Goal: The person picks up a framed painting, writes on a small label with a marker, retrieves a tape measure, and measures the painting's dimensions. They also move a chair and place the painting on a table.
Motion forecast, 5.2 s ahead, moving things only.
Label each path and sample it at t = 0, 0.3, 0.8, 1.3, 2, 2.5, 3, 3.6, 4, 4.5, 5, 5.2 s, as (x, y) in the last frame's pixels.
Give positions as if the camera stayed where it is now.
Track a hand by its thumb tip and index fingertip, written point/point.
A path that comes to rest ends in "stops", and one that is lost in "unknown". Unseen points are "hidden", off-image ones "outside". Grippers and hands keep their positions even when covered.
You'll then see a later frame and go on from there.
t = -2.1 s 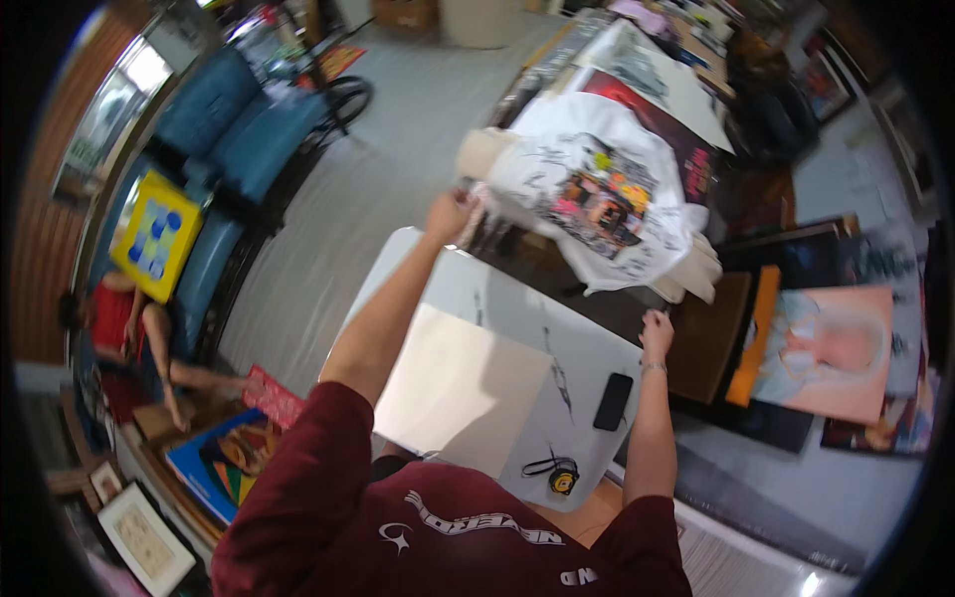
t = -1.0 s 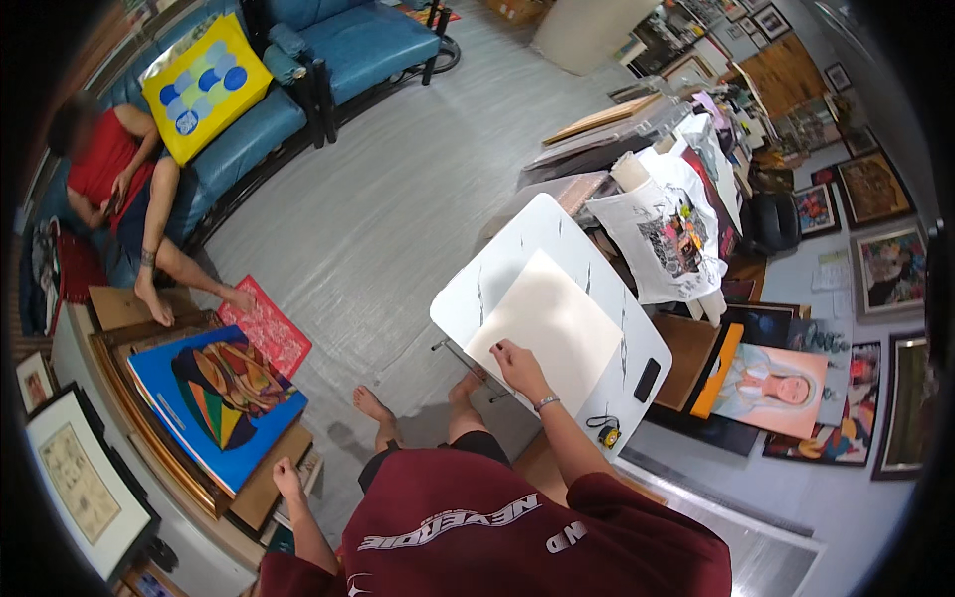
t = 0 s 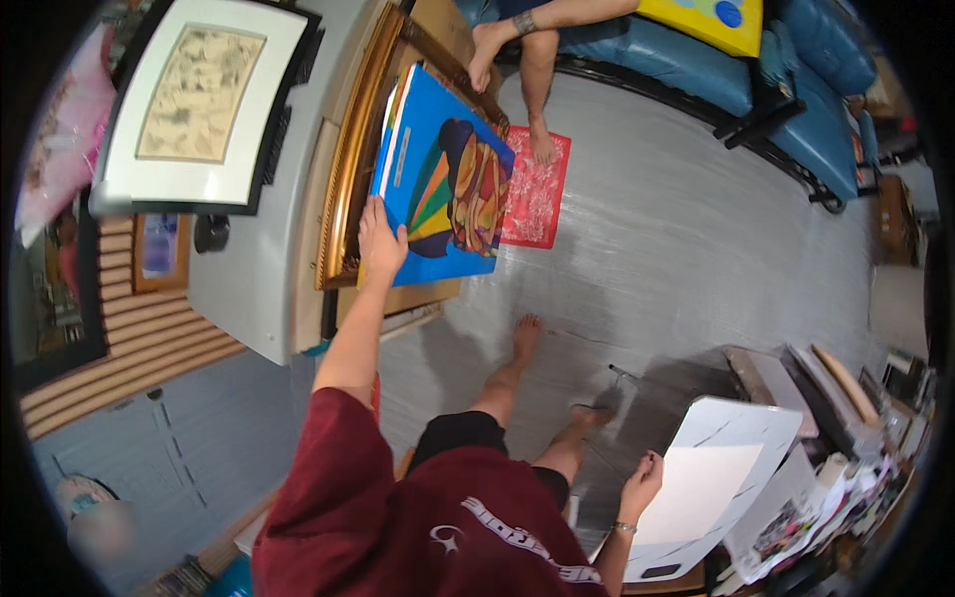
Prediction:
stack of blue painted canvases: (443, 182) (458, 188) (456, 173) (455, 162) (616, 163) hidden (802, 595) hidden hidden (794, 391) (797, 393) (795, 400)
pen with black cap: (649, 466) (682, 459) (684, 461) (684, 461) (676, 450) (741, 339) (748, 447) (749, 449) (754, 414) (686, 520) (709, 500) (706, 504)
right hand: (649, 458)/(649, 456) (680, 460)/(691, 453) (681, 460)/(695, 456) (680, 460)/(692, 458) (674, 445)/(685, 443) (739, 334)/(726, 305) (757, 445)/(733, 424) (760, 445)/(737, 428) (763, 419)/(752, 396) (685, 512)/(690, 519) (694, 496)/(716, 502) (691, 499)/(714, 506)

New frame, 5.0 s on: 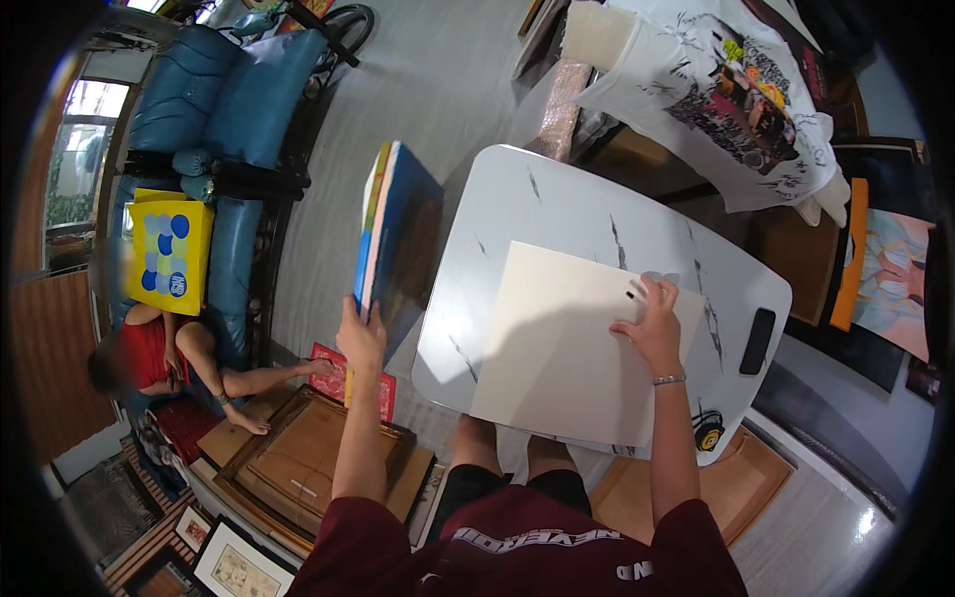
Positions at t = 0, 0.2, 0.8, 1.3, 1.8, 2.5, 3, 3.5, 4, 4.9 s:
stack of blue painted canvases: (392, 246) (421, 234) (385, 227) (356, 242) (367, 220) (431, 248) (429, 272) stops
pen with black cap: (636, 296) (646, 297) (369, 281) (386, 286) (414, 293) (630, 291) (620, 373) (603, 265) (592, 266) (588, 266)
left hand: (375, 304)/(358, 299) (405, 290)/(389, 280) (343, 256)/(350, 249) (300, 234)/(307, 229) (350, 262)/(339, 236) (432, 306)/(407, 280) (567, 398)/(571, 381) (540, 337)/(533, 300) (545, 341)/(545, 298) (544, 336)/(533, 310)
right hand: (616, 328)/(646, 280) (625, 326)/(653, 282) (377, 274)/(359, 236) (387, 273)/(382, 252) (409, 264)/(389, 241) (618, 288)/(624, 269) (576, 370)/(571, 366) (574, 245)/(575, 241) (569, 249)/(566, 248) (564, 254)/(559, 254)

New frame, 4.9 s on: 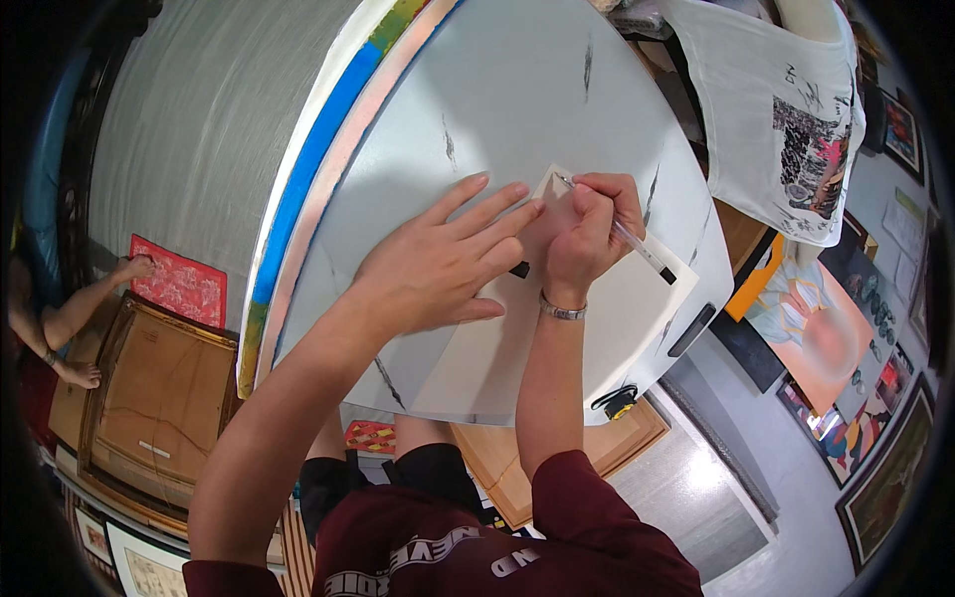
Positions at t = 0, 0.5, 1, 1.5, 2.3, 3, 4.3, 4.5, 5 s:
left hand: (500, 307)/(492, 261) (497, 306)/(487, 259) (498, 306)/(485, 261) (498, 306)/(489, 261) (500, 305)/(493, 260) (500, 304)/(494, 259) (504, 304)/(502, 253) stops

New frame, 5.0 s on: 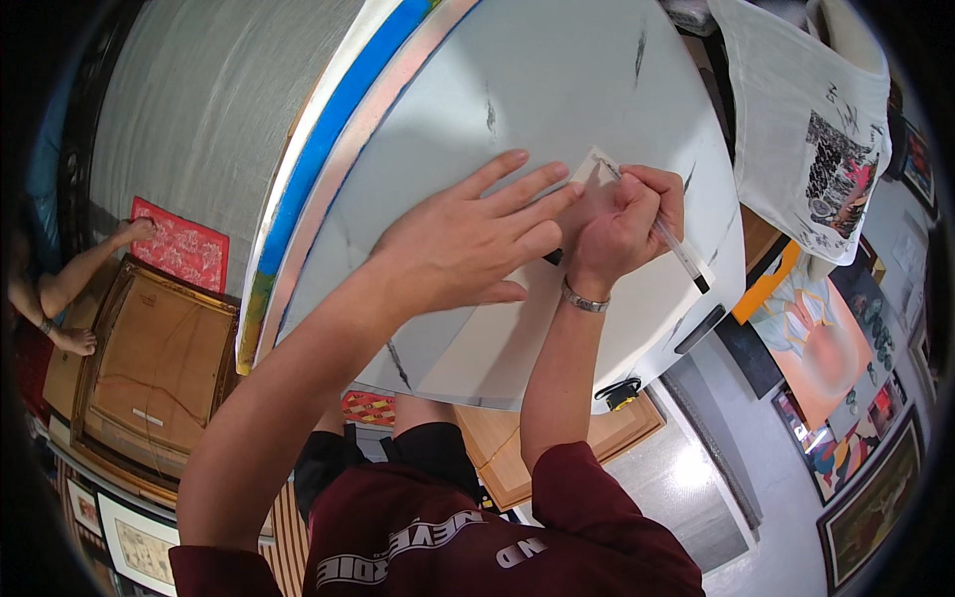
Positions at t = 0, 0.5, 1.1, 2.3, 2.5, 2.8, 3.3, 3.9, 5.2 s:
left hand: (525, 288)/(536, 231) (528, 288)/(540, 229) (517, 357)/(496, 321) unknown
right hand: (634, 182)/(622, 177) (633, 189)/(624, 183) (734, 227)/(697, 206) unknown

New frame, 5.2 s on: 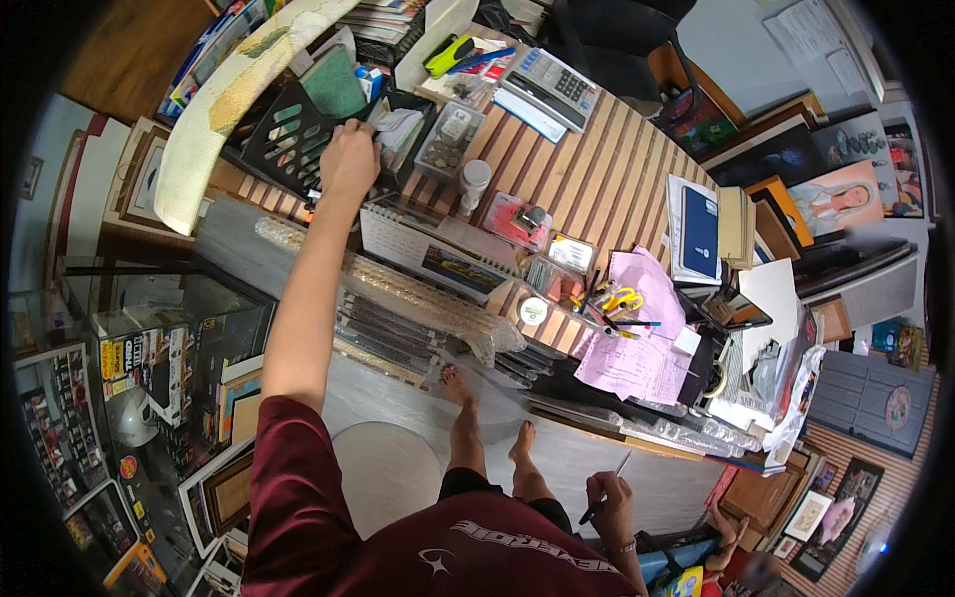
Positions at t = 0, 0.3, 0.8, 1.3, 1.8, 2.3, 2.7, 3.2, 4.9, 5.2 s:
pen with black cap: (603, 493) (601, 489) (594, 484) (603, 488) (600, 479) (596, 479) (586, 490) (593, 467) (703, 341) (708, 444)
long cream fabric strip: (227, 101) (227, 101) (227, 101) (227, 101) (255, 74) (214, 40) (272, 46) stops
small roll of tape: (718, 369) (718, 369) (718, 369) (718, 369) (718, 369) (718, 369) (718, 369) (718, 369) (709, 380) (716, 433)
left hand: (377, 144)/(370, 133) (380, 141)/(372, 128) (505, 196)/(499, 183) (559, 228)/(555, 208) (174, 208)/(187, 204) (103, 120)/(121, 106) (198, 232)/(223, 214) (434, 429)/(432, 426) (408, 508)/(400, 508) (467, 444)/(464, 443)
right hand: (589, 482)/(597, 484) (584, 480)/(591, 481) (579, 476)/(585, 478) (592, 477)/(595, 483) (595, 459)/(597, 467) (590, 451)/(593, 459) (582, 463)/(584, 466) (576, 467)/(579, 464) (703, 354)/(713, 335) (703, 443)/(707, 426)

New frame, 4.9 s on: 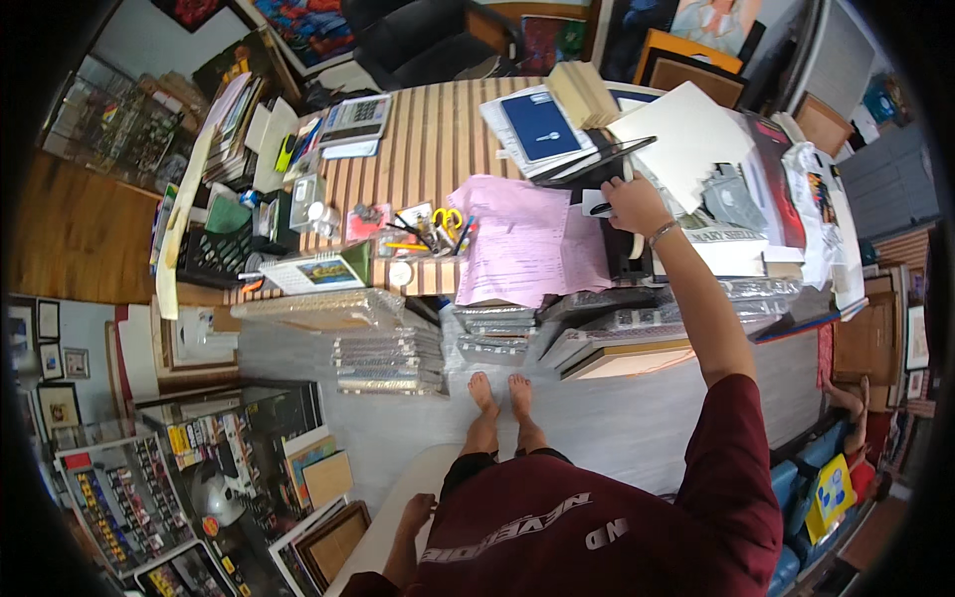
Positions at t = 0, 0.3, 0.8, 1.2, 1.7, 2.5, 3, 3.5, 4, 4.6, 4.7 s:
pen with black cap: (606, 206) (670, 305) (714, 464) (766, 499) (742, 555) outside outside outside hidden hidden hidden
small roll of tape: (633, 239) (665, 286) (717, 459) (781, 463) (792, 495) outside outside outside outside outside outside
left hand: (432, 492)/(432, 496) (443, 408)/(445, 410) (702, 462)/(707, 451) (769, 450)/(766, 451) (779, 499)/(772, 499) outside outside outside outside outside outside
right hand: (617, 218)/(612, 194) (656, 305)/(660, 287) (714, 460)/(695, 462) (773, 489)/(759, 489) (745, 550)/(740, 557) outside outside outside outside outside outside

